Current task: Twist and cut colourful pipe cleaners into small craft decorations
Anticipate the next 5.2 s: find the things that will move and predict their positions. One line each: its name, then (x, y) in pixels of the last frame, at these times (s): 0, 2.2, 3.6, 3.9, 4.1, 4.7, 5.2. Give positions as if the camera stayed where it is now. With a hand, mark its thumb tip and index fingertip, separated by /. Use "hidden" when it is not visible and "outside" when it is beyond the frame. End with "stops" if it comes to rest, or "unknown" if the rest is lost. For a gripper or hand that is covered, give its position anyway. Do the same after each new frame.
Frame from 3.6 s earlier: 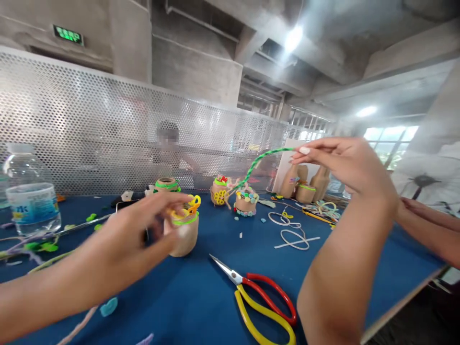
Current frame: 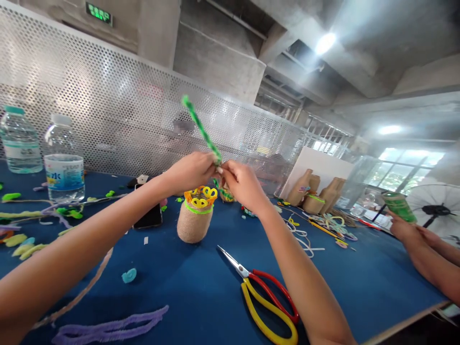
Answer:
green twisted pipe cleaner: (208, 142) (227, 192) (158, 149) (161, 152) (171, 162) (185, 171) (164, 144)
right hand: (221, 169)/(222, 180) (248, 155)/(245, 163) (372, 160)/(374, 149) unknown

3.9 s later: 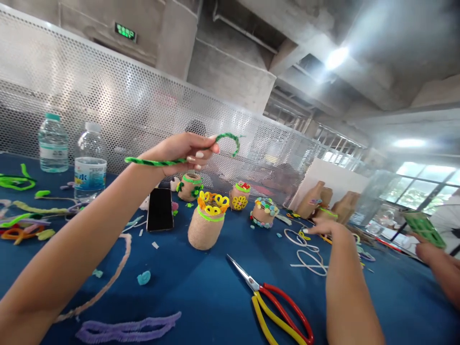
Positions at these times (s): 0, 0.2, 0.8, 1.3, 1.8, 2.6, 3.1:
green twisted pipe cleaner: (183, 160) (193, 170) (206, 179) (186, 152) (173, 155) (232, 144) (251, 136)
left hand: (213, 140)/(214, 152) (224, 154)/(224, 171) (238, 165)/(234, 184) (201, 149)/(196, 159) (196, 146)/(191, 155) (232, 159)/(232, 161) (253, 166)/(244, 171)

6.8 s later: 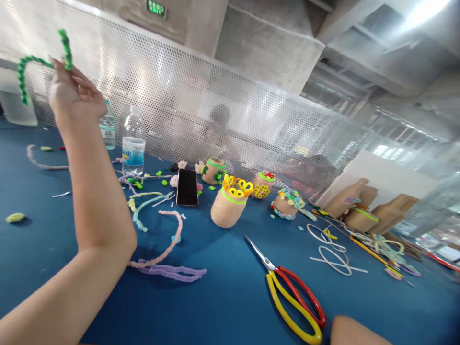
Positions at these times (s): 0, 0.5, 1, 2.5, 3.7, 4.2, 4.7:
green twisted pipe cleaner: hidden hidden outside (158, 200) (171, 190) stops
purple pipe cleaner: (172, 270) (163, 265) (153, 261) (180, 215) (178, 211) (174, 219) (177, 214)

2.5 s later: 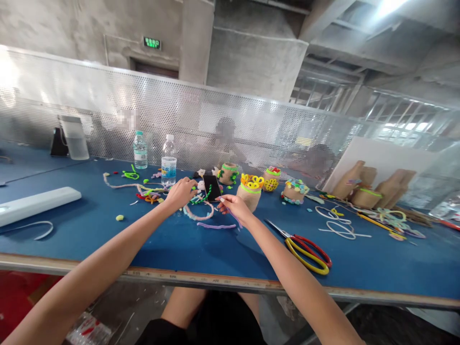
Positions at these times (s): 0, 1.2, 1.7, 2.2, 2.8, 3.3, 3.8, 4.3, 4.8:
green twisted pipe cleaner: (201, 197) (207, 190) (205, 192) (206, 192) (208, 191) stops
purple pipe cleaner: (218, 205) (223, 202) (224, 208) (222, 203) (219, 198) (220, 197) (222, 197) (222, 196) (222, 192)
left hand: (198, 191)/(200, 190) (211, 203)/(213, 206) (212, 208)/(212, 208) (211, 208)/(213, 208) (210, 201)/(213, 202) (215, 201)/(215, 204) (216, 205)/(217, 206) (212, 203)/(218, 203) (210, 200)/(217, 197)
right hand: (221, 199)/(218, 200) (218, 203)/(217, 202) (213, 207)/(215, 208) (216, 204)/(219, 208) (220, 201)/(220, 203) (220, 204)/(220, 201) (222, 203)/(220, 202) (223, 202)/(222, 200) (228, 197)/(225, 190)

